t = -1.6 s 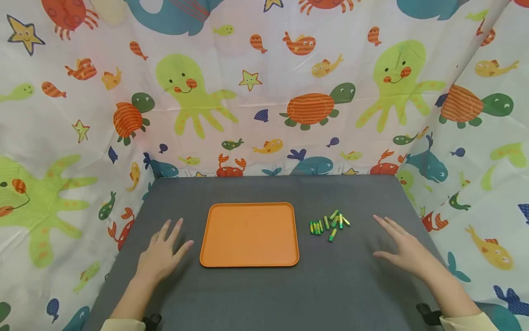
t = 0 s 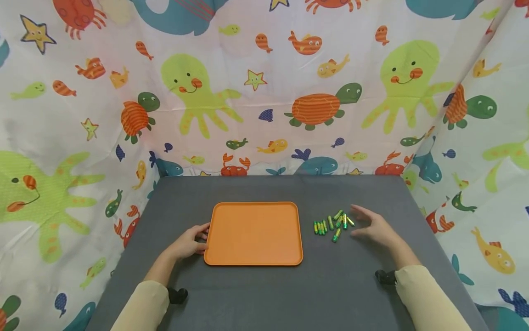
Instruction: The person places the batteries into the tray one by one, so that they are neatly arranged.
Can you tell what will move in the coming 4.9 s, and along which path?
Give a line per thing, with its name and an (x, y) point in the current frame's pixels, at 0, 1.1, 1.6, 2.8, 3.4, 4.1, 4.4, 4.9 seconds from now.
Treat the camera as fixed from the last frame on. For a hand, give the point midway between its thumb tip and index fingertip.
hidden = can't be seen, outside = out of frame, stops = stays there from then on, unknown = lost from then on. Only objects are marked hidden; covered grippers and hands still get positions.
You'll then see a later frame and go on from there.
green and gold battery: (345, 222) (345, 221) (351, 217) (339, 209) (320, 205) (289, 206) (278, 208) (265, 210)
right hand: (351, 219) (345, 220) (349, 216) (337, 208) (320, 205) (290, 207) (278, 209) (265, 210)

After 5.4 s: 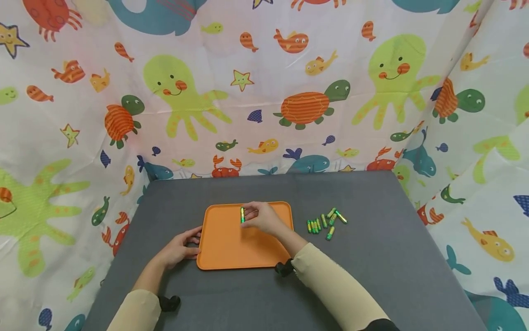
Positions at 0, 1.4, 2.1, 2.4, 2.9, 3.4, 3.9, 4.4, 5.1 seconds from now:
green and gold battery: (242, 215) (231, 227) (232, 227) stops
right hand: (244, 215) (231, 226) (233, 226) (236, 223) (239, 215) (243, 211) (252, 212) (263, 211) (285, 204)

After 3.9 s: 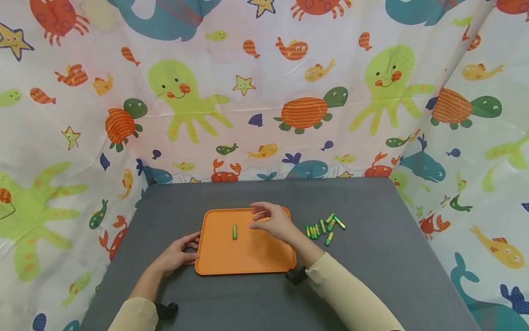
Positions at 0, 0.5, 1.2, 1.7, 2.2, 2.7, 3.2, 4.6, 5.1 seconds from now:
right hand: (252, 214) (263, 213) (285, 206) (303, 203) (318, 204) (333, 207) (348, 216) (336, 221) (339, 217)

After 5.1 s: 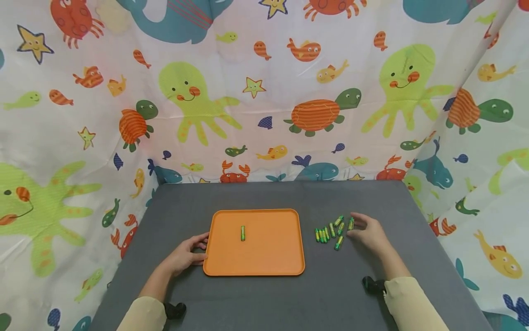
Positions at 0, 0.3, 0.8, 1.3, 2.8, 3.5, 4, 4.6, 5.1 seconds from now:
green and gold battery: (351, 224) (351, 217) (346, 212) (334, 206) (299, 204) (281, 208) (268, 215) (256, 224) (249, 230)
right hand: (349, 221) (349, 216) (345, 211) (333, 206) (299, 204) (282, 208) (269, 215) (257, 224) (250, 230)

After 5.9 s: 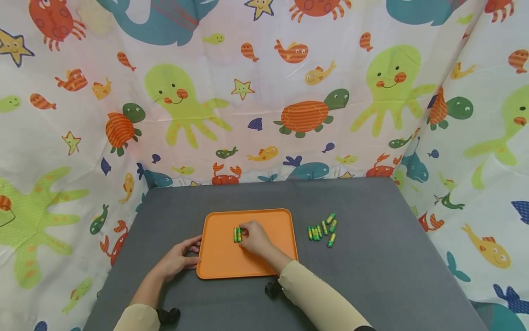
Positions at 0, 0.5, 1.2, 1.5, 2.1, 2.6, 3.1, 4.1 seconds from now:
right hand: (241, 234) (243, 232) (248, 220) (256, 214) (276, 208) (292, 208) (311, 212) (331, 237)

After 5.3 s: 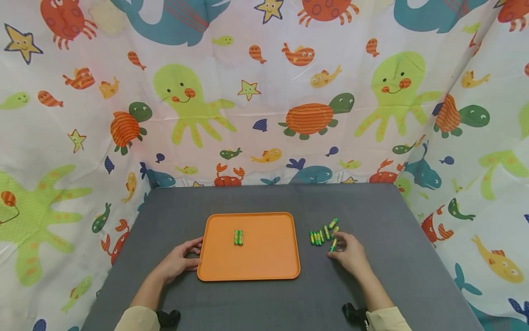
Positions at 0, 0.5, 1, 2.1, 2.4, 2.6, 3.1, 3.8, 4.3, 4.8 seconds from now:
green and gold battery: (333, 246) (330, 237) (317, 229) (283, 219) (273, 221) (268, 223) (258, 226) (248, 235) stops
right hand: (333, 243) (329, 235) (317, 227) (283, 218) (273, 220) (268, 222) (258, 226) (248, 234) stops

